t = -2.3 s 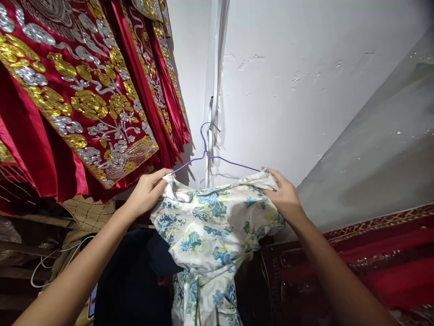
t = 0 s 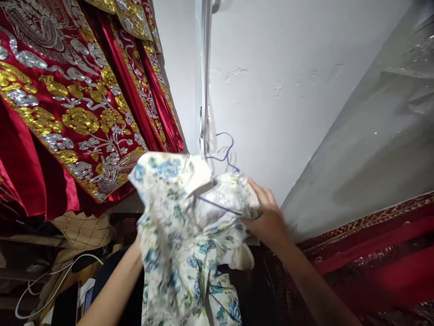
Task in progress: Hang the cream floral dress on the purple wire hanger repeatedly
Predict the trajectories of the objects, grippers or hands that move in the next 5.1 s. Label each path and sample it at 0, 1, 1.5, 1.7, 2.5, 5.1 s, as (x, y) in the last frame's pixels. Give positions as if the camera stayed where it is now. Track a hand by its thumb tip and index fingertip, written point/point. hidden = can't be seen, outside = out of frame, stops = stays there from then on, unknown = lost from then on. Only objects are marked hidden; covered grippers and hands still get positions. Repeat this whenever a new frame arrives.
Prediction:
cream floral dress: (186, 240) (190, 260) (204, 254) (201, 258) (199, 260) (203, 288)
purple wire hanger: (224, 177) (207, 179) stops
right hand: (241, 213)/(243, 179) (209, 259)/(213, 274) (211, 262)/(206, 273) (220, 208)/(214, 217) (207, 223)/(210, 236) (206, 270)/(199, 259)

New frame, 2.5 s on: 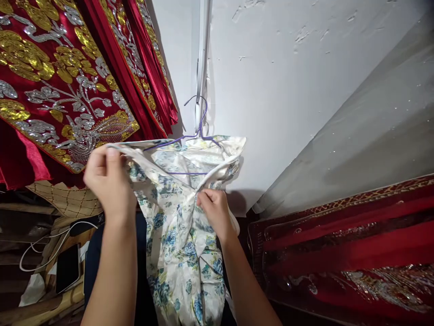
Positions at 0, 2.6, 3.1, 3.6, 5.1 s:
cream floral dress: (186, 231) (188, 256) (184, 238) (184, 236) hidden
left hand: (119, 152)/(123, 153) (186, 248)/(205, 250) (139, 195)/(145, 189) (135, 148)/(143, 144) unknown
right hand: (198, 196)/(200, 209) (192, 240)/(187, 230) (219, 166)/(214, 155) (218, 191)/(222, 198) unknown

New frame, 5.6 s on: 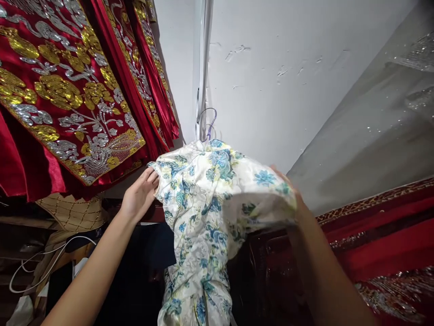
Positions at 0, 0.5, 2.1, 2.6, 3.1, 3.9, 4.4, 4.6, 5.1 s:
cream floral dress: (203, 226) (205, 233) (192, 230) (183, 242) (185, 232) (190, 233) stops
purple wire hanger: (209, 139) (229, 153) (196, 160) (190, 159) stops
left hand: (147, 170)/(160, 164) (166, 189)/(147, 155) (173, 200)/(166, 201) (176, 228)/(180, 234) unknown

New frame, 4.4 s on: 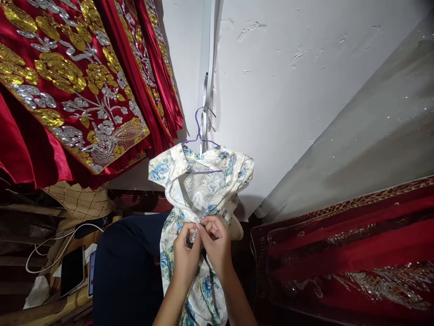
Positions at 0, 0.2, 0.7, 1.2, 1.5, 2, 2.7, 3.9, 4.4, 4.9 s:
cream floral dress: (197, 222) (196, 223) (196, 223) (197, 224) (196, 223) (204, 230) (197, 225) (202, 265) (194, 260) (191, 248)
left hand: (199, 230)/(200, 233) (199, 231)/(199, 233) (198, 233)/(200, 231) (197, 232)/(199, 234) (203, 234)/(202, 240) (200, 194)/(199, 185) unknown
right hand: (199, 224)/(201, 224) (198, 224)/(201, 224) (199, 223)/(200, 230) (200, 222)/(202, 235) (214, 178)/(214, 188) (205, 168)/(202, 181) (203, 186)/(207, 197) (217, 217)/(203, 221) (186, 231)/(207, 227) (208, 186)/(204, 184)

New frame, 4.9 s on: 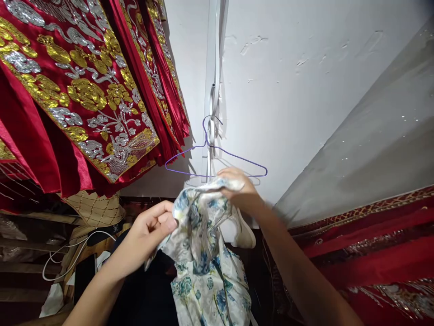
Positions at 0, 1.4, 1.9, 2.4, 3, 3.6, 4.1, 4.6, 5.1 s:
cream floral dress: (207, 255) (219, 241) (222, 226) (219, 225) (174, 259) (159, 263) (203, 222) (205, 233) (205, 241)
purple wire hanger: (209, 158) (214, 158) (209, 150) (209, 150) (148, 174) (188, 181) (238, 157) (216, 164) (218, 181)
left hand: (177, 218)/(182, 220) (173, 171)/(184, 164) (176, 156)/(172, 161) (169, 166)/(167, 177) (151, 161)/(175, 174) (192, 171)/(208, 185) unknown
right hand: (219, 192)/(215, 190) (261, 180)/(267, 158) unknown

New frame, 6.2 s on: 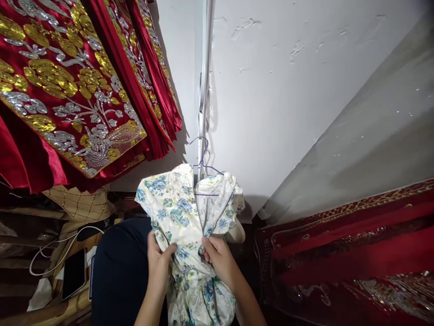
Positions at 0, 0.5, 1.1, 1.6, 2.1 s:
cream floral dress: (191, 243) (196, 238) (197, 239) (204, 246) (197, 245)
left hand: (172, 246)/(160, 229) (205, 246)/(208, 248) (204, 258)/(203, 263) (203, 195)/(207, 190) (140, 201)/(140, 208)
right hand: (202, 238)/(205, 257) (203, 242)/(206, 257) (212, 176)/(208, 184) (210, 193)/(203, 206) (207, 234)/(209, 252)

